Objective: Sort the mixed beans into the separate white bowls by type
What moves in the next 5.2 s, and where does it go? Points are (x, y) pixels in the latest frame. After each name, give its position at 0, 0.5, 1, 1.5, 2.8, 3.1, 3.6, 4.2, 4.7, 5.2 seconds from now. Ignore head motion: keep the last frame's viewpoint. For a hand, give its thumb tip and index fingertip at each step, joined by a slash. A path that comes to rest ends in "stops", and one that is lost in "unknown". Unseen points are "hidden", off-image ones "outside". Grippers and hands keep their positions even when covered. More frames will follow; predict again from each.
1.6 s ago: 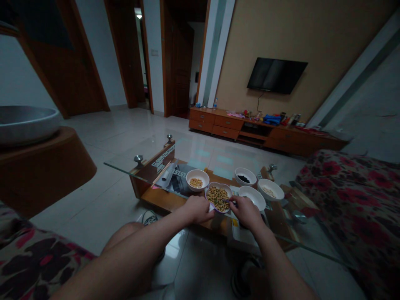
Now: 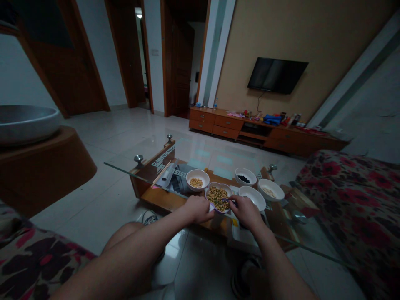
small purple-handled spoon: (227, 199) (217, 190) (217, 190) (209, 182) (204, 182) stops
right hand: (230, 201)/(228, 200) (217, 190)/(215, 187) (218, 190)/(216, 187) (210, 182)/(210, 182) (205, 182)/(205, 183) stops

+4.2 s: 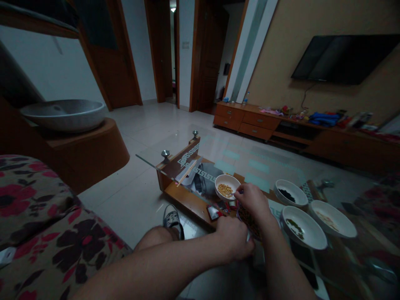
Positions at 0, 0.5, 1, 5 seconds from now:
small purple-handled spoon: (234, 193) (235, 192) (235, 192) (270, 224)
right hand: (237, 193)/(238, 194) (237, 192)/(237, 193) (237, 191)/(237, 192) (274, 229)/(271, 226)

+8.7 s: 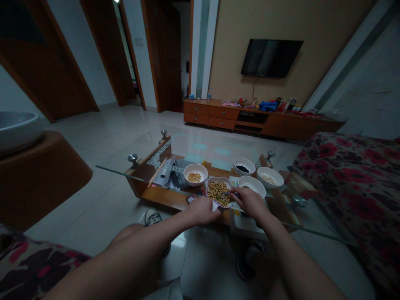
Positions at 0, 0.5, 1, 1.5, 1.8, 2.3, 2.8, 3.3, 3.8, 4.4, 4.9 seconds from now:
small purple-handled spoon: (229, 193) (230, 192) (239, 181) (241, 178) (241, 177) (256, 187) (252, 186) (230, 194) (227, 196) stops
right hand: (233, 195)/(230, 193) (233, 193)/(231, 192) (239, 181)/(236, 182) (244, 181)/(245, 183) (245, 180)/(244, 183) (259, 188)/(258, 188) (252, 186)/(251, 185) (232, 196)/(230, 195) (229, 198)/(227, 197) stops

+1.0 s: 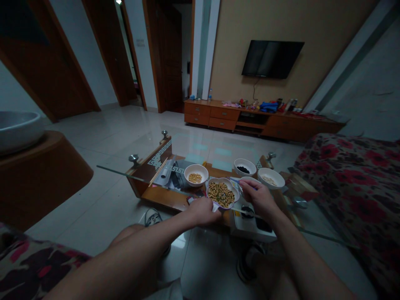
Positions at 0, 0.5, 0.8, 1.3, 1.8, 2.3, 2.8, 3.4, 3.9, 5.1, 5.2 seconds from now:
small purple-handled spoon: (239, 182) (241, 178) (242, 178) (257, 188) (252, 187) (231, 195) (227, 197) (227, 198) (227, 197) (253, 186) (251, 186)
right hand: (240, 182)/(237, 183) (245, 182)/(246, 184) (246, 181)/(245, 184) (260, 189)/(259, 189) (252, 187)/(251, 186) (232, 197)/(230, 196) (229, 199)/(227, 198) (229, 199)/(227, 199) (229, 198)/(226, 197) (254, 187)/(255, 186) (252, 188)/(253, 187)

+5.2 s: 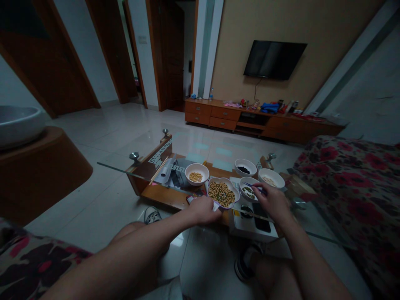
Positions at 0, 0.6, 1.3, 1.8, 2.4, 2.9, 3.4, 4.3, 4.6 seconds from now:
small purple-handled spoon: (252, 187) (231, 193) (228, 197) (227, 198) (227, 196) (250, 186) (259, 191) (241, 188) (233, 192)
right hand: (254, 188)/(254, 187) (234, 194)/(232, 193) (230, 199)/(229, 199) (230, 200)/(228, 200) (230, 198)/(227, 198) (252, 187)/(250, 186) (262, 191)/(261, 192) (243, 189)/(241, 189) (236, 192)/(234, 193)

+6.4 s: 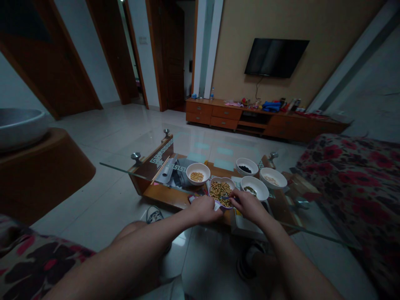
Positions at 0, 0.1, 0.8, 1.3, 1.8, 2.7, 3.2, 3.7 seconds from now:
small purple-handled spoon: (229, 197) (229, 197) (245, 188) (257, 190) (256, 190) (235, 195) stops
right hand: (231, 200)/(231, 199) (231, 200)/(231, 199) (248, 190)/(247, 191) (259, 191)/(260, 192) (258, 190)/(258, 191) (237, 195)/(238, 195) stops

